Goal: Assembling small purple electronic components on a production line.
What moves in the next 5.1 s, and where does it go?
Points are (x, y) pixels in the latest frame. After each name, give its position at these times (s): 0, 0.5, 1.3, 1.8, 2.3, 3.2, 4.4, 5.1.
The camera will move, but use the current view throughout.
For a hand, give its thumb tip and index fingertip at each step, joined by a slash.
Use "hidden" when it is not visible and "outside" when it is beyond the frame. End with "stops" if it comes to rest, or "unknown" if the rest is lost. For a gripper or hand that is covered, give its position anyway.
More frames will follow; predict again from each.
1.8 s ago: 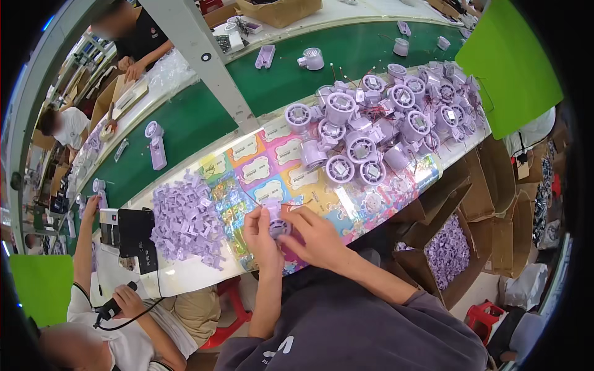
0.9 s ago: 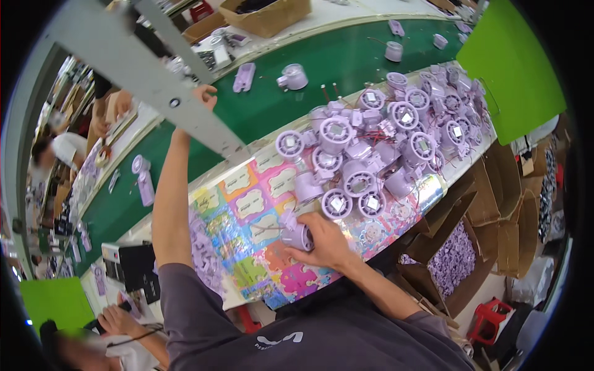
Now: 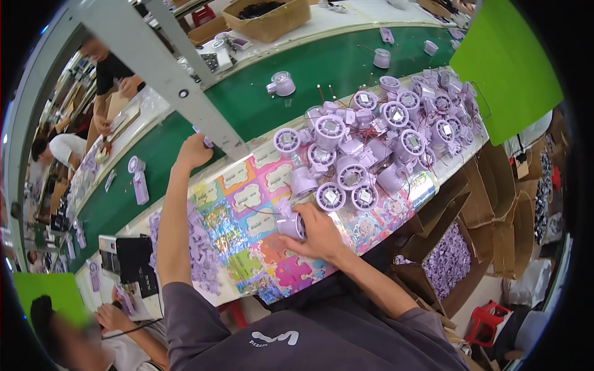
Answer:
purple fan head with wires: (292, 225) (295, 234) (293, 254) (294, 259) (289, 264) (166, 143) (147, 157) (147, 157)
purple fan handle shell: (206, 140) (200, 185) (256, 255) (264, 261) (256, 264) (163, 178) (151, 182) (151, 182)
purple fan head with wires: (282, 84) (282, 84) (282, 84) (282, 84) (282, 84) (282, 84) hidden (228, 192)
left hand: (207, 150)/(212, 132) (214, 176)/(205, 159) (266, 258)/(259, 230) (278, 268)/(273, 238) (274, 261)/(270, 242) (170, 154)/(165, 156) (257, 111)/(245, 92) (239, 205)/(202, 177)
right hand: (284, 238)/(295, 210) (293, 237)/(301, 210) (305, 255)/(298, 225) (315, 256)/(286, 234) (312, 257)/(279, 240) (282, 252)/(280, 246) (289, 249)/(287, 244) (288, 245)/(288, 240)

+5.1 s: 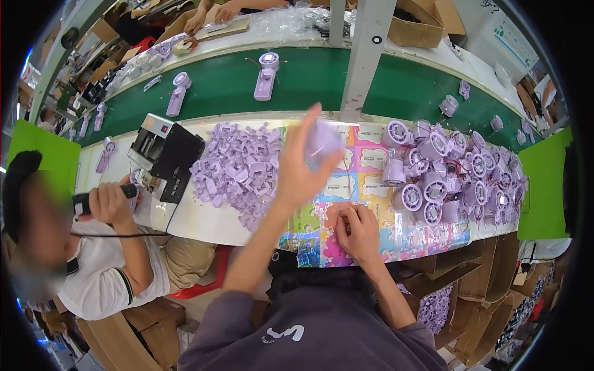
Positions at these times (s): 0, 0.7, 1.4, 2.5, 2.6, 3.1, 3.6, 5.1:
purple fan head with wires: (322, 142) (316, 211) (311, 202) (336, 230) (340, 235) (345, 238) (350, 238) (414, 128)
purple fan head with wires: (448, 106) (448, 106) (448, 106) (448, 106) (448, 106) (448, 106) (448, 106) (403, 93)
small purple hinge clip: hidden hidden (339, 168) (328, 215) (330, 220) (332, 225) (343, 224) hidden
left hand: (338, 158)/(319, 113) (326, 215)/(310, 199) (318, 215)/(305, 183) (323, 236)/(307, 225) (319, 225)/(310, 222) (324, 227)/(320, 222) (334, 226)/(331, 224) (405, 91)/(400, 71)
right hand: (340, 220)/(345, 214) (274, 169)/(275, 158) (341, 176)/(339, 161) (333, 219)/(328, 206) (332, 224)/(329, 211) (334, 232)/(333, 216) (348, 230)/(347, 217) (354, 229)/(357, 222)

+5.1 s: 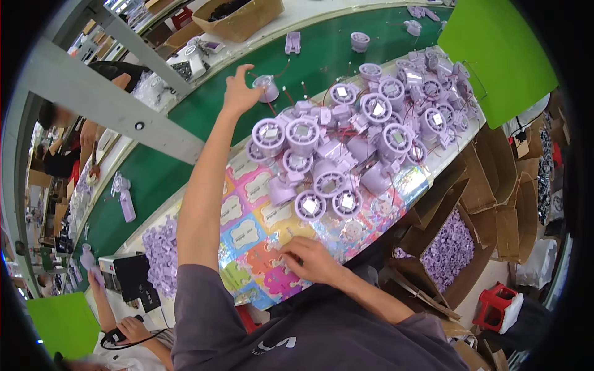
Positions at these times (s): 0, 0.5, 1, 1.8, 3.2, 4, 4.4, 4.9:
purple fan head with wires: (265, 88) (230, 80) (232, 283) (230, 290) (224, 287) (237, 288) (250, 290) (269, 274)
small purple hinge clip: hidden hidden hidden (187, 226) (247, 260) (250, 266) (259, 262) (270, 245)
left hand: (265, 85)/(250, 69) (230, 71)/(225, 60) (251, 272)/(233, 258) (229, 273)/(235, 258) (221, 272)/(226, 257) (247, 273)/(243, 268) (250, 267)/(251, 267) (251, 246)/(249, 243)
right hand: (286, 257)/(284, 251) (287, 256)/(285, 250) (285, 245)/(284, 244) (195, 226)/(182, 219) (254, 268)/(249, 251) (255, 271)/(245, 260) (260, 270)/(253, 259) (273, 241)/(274, 235)

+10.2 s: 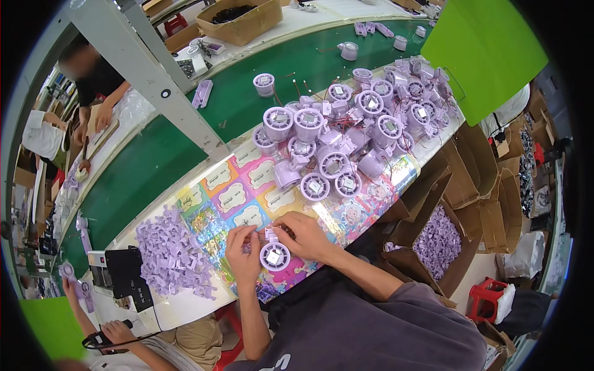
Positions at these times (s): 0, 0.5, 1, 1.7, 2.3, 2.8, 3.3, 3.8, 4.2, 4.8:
purple fan head with wires: (275, 257) (275, 257) (274, 248) (273, 235) (271, 228) (274, 230) (268, 230) (292, 239) (303, 246) (290, 236)
purple fan handle shell: (202, 94) (202, 94) (202, 94) (202, 94) (202, 94) (182, 129) (170, 153) (222, 230) (226, 237) (258, 255)
small purple hinge clip: (271, 235) (271, 235) (273, 225) (276, 211) (274, 201) (268, 212) (266, 211) (278, 222) (283, 246) hidden
left hand: (255, 233)/(255, 227) (254, 233)/(254, 226) (254, 233)/(255, 228) (283, 244)/(265, 225) (181, 147)/(178, 145) (185, 120)/(178, 112) (179, 162)/(170, 146) (245, 240)/(220, 218) (220, 236)/(229, 215) (272, 263)/(265, 231)

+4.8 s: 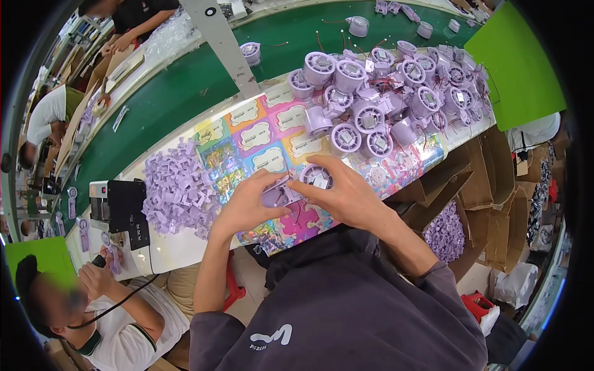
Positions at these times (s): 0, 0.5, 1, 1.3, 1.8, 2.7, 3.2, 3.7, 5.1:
purple fan head with wires: (316, 180) (310, 186) (302, 186) (198, 99) (176, 82) (142, 93) stops
purple fan handle shell: (278, 194) (277, 195) (270, 199) (200, 144) (182, 106) (143, 118) stops
purple fan head with wires: (251, 54) (251, 54) hidden hidden hidden (219, 154) (254, 212) (253, 211) (274, 209)
small purple hinge clip: hidden hidden hidden hidden hidden hidden hidden (210, 149) (280, 191)
left hand: (286, 212)/(284, 177) (292, 208)/(290, 177) (286, 207)/(285, 177) (204, 128)/(206, 129) (178, 93)/(172, 98) (234, 150)/(212, 139) (274, 206)/(255, 191) (274, 204)/(252, 191) (270, 197)/(270, 196)
right hand: (317, 199)/(294, 181) (321, 200)/(299, 179) (316, 199)/(291, 179) (305, 192)/(300, 177) (303, 196)/(301, 187) (306, 186)/(303, 182) (215, 158)/(203, 150) (214, 155)/(217, 139) (279, 196)/(277, 184)

